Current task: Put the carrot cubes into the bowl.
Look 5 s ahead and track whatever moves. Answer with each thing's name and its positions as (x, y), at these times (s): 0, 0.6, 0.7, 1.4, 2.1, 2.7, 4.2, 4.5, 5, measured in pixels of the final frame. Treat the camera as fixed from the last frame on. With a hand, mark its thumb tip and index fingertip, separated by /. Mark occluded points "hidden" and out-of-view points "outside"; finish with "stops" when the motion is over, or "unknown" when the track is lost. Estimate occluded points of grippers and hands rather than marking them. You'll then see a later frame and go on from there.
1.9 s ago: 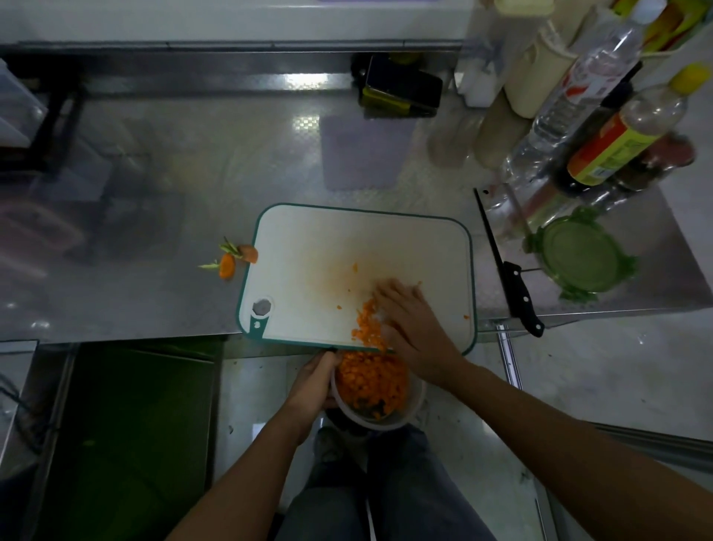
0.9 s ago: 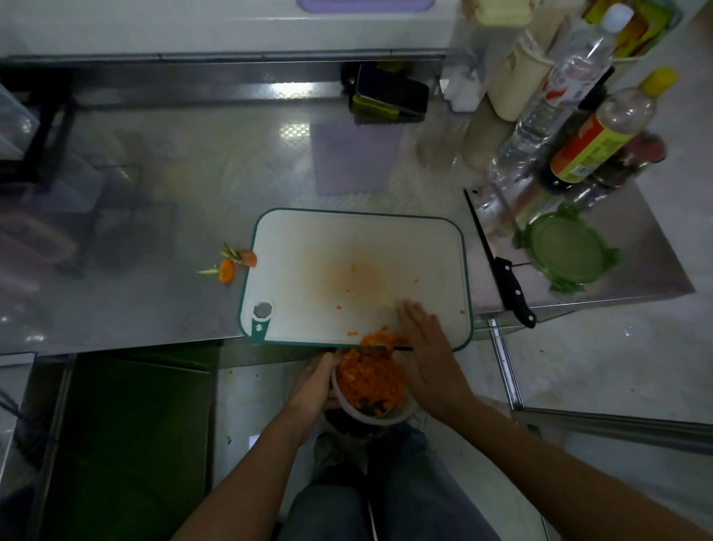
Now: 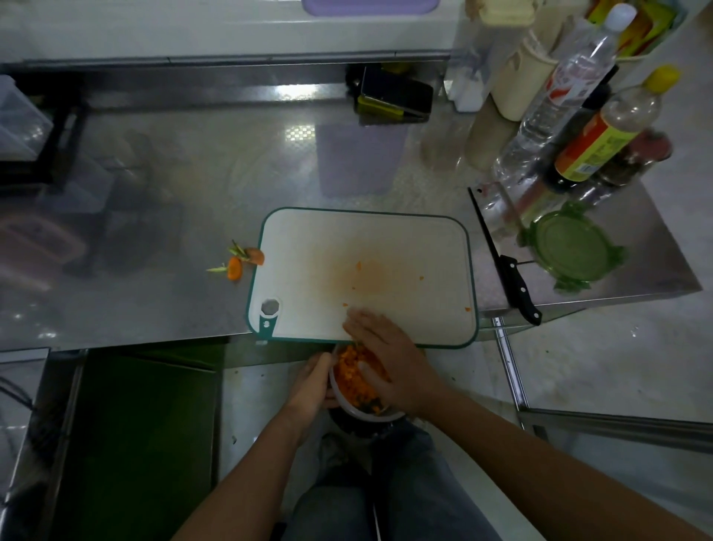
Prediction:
clear round plastic bowl: (368, 383) (371, 390) (371, 397) (367, 388) (341, 307) (444, 218) (451, 222) (443, 226) (449, 215)
green clip-on lid: (572, 247) (572, 247) (572, 247) (572, 247) (572, 247) (572, 247) (432, 234) (424, 239) (422, 236)
diced carrot cubes: (359, 376) (365, 390) (364, 399) (361, 393) (340, 312) (446, 212) (462, 211) (453, 218) (463, 192)
left hand: (330, 352)/(346, 356) (331, 362)/(345, 367) (330, 366)/(344, 374) (321, 350)/(333, 366) (283, 289)/(314, 290) (396, 230)/(389, 238) (409, 232)/(401, 239) (398, 227)/(383, 240) (428, 231)/(408, 197)
right hand: (359, 358)/(347, 326) (388, 366)/(374, 358) (408, 353)/(400, 363) (400, 330)/(409, 339) (408, 330)/(399, 306) (520, 258)/(517, 249) (474, 205)/(480, 190) (465, 219)/(478, 206) (438, 228)/(441, 205)

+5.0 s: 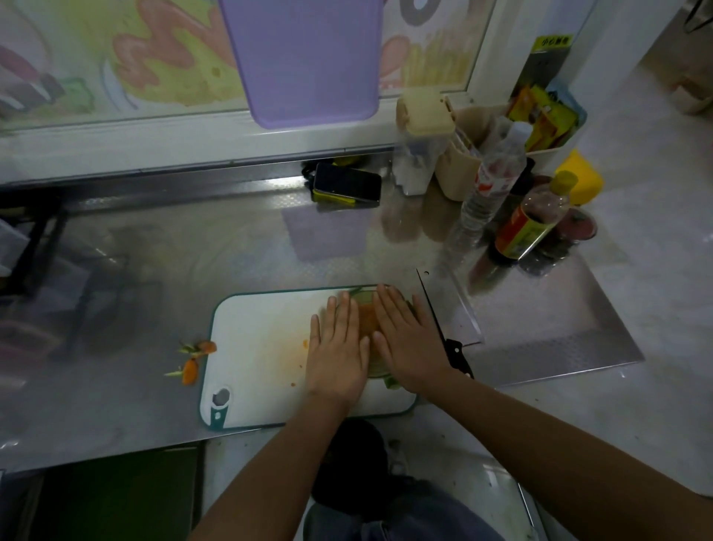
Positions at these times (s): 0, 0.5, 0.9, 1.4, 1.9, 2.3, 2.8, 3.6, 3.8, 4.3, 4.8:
diced carrot cubes: (367, 320) (367, 320) (367, 320) (367, 320) (367, 320) (367, 320) (367, 320) (366, 337) (360, 339) (359, 336) (371, 334)
left hand: (365, 334)/(349, 297) (361, 307)/(357, 277) (361, 309)/(358, 281) (381, 327)/(365, 288) (381, 328)/(365, 290) (360, 304)/(347, 288) (357, 300)/(342, 290) (356, 320)/(321, 302) (357, 341)/(316, 346) (354, 342)/(330, 346) (356, 341)/(328, 344)
right hand: (378, 326)/(383, 298) (382, 331)/(406, 302) (371, 334)/(398, 311) (388, 316)/(417, 291) (385, 317)/(400, 311) (377, 326)/(394, 307) (369, 330)/(390, 291) (381, 375)/(367, 315) (380, 380)/(368, 316) (378, 379)/(368, 314) (383, 338)/(398, 334)

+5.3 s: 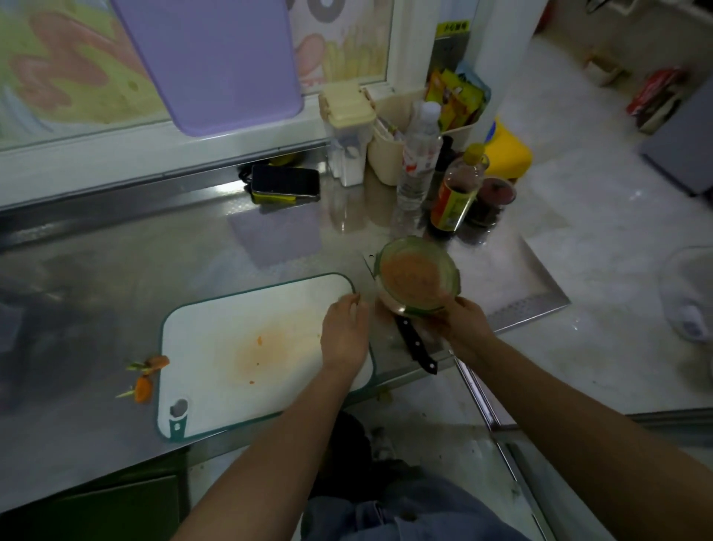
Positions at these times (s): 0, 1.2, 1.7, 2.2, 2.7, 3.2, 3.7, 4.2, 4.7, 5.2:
clear round plastic bowl: (413, 279) (473, 276) stops
green clip-on lid: (418, 274) (473, 275) stops
diced carrot cubes: (411, 277) (463, 282) stops
left hand: (362, 300)/(358, 293) (288, 379)/(277, 351) (271, 373)/(271, 345) (274, 379)/(281, 350) (268, 389)/(270, 357) (280, 406)/(262, 370) (257, 419)/(236, 383) (256, 441)/(233, 409) (257, 423)/(252, 388) (255, 424)/(251, 387)
right hand: (436, 291)/(430, 301) (294, 374)/(308, 340) (299, 378)/(294, 348) (310, 373)/(297, 349) (299, 383)/(287, 361) (305, 387)/(305, 351) (319, 386)/(324, 346) (309, 417)/(321, 368) (298, 396)/(283, 372) (318, 415)/(295, 392)

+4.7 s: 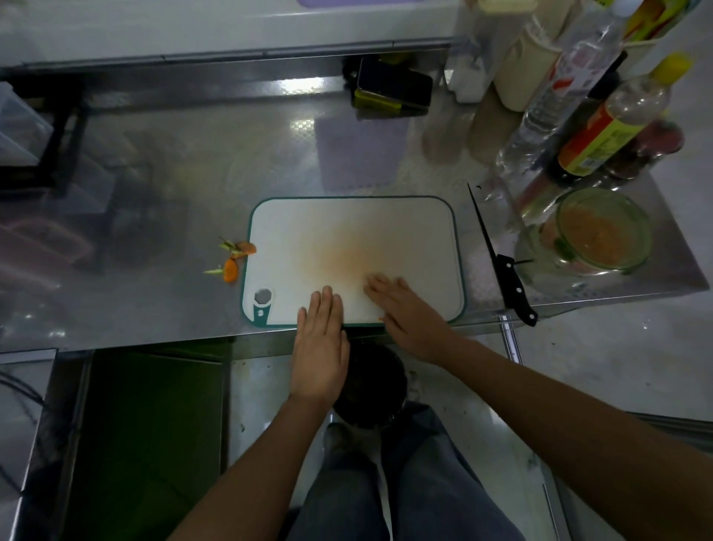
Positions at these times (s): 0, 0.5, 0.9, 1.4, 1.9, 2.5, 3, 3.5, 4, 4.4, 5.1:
white cutting board with green rim: (353, 260) (353, 260) (353, 260) (353, 260) (353, 260) (353, 260) (354, 261) (369, 236) (377, 213) stops
carrot top with stem: (230, 271) (230, 271) (230, 271) (230, 271) (230, 271) (230, 271) (230, 271) (230, 271) (230, 271) (243, 287) (311, 340)
left hand: (341, 327)/(336, 294) (339, 328)/(335, 294) (340, 334)/(342, 296) (340, 338)/(343, 298) (338, 335)/(344, 299) (314, 341)/(330, 322) (240, 287)/(210, 252) (243, 264)/(248, 248) (188, 301)/(211, 302) (229, 362)/(252, 353) (273, 353)/(286, 337)
right hand: (384, 313)/(368, 286) (403, 335)/(381, 308) (404, 327)/(390, 292) (394, 355)/(371, 332) (400, 348)/(377, 321) (376, 336)/(357, 319) (333, 326)/(328, 281) (356, 295)/(350, 256) (245, 244)/(235, 213) (247, 290)/(245, 289) (309, 337)/(305, 338)

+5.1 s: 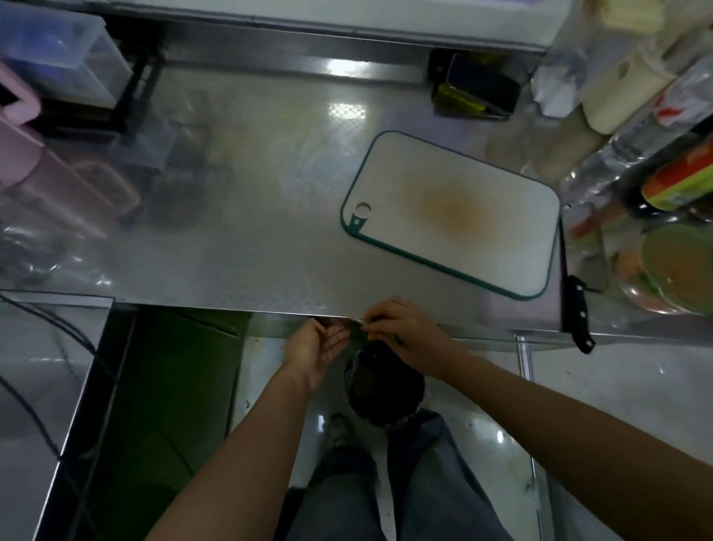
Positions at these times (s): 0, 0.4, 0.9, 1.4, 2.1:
white cutting board with green rim: (452, 213) (452, 213) (452, 213) (457, 211) (443, 254)
left hand: (325, 337)/(341, 324) (347, 328)/(359, 326) (360, 317)/(368, 328) (402, 276)/(394, 258) (416, 308)/(413, 278)
right hand: (372, 329)/(364, 329) (407, 357)/(391, 346) (430, 326)/(418, 313) (464, 282)/(461, 256) (462, 314)/(464, 310)

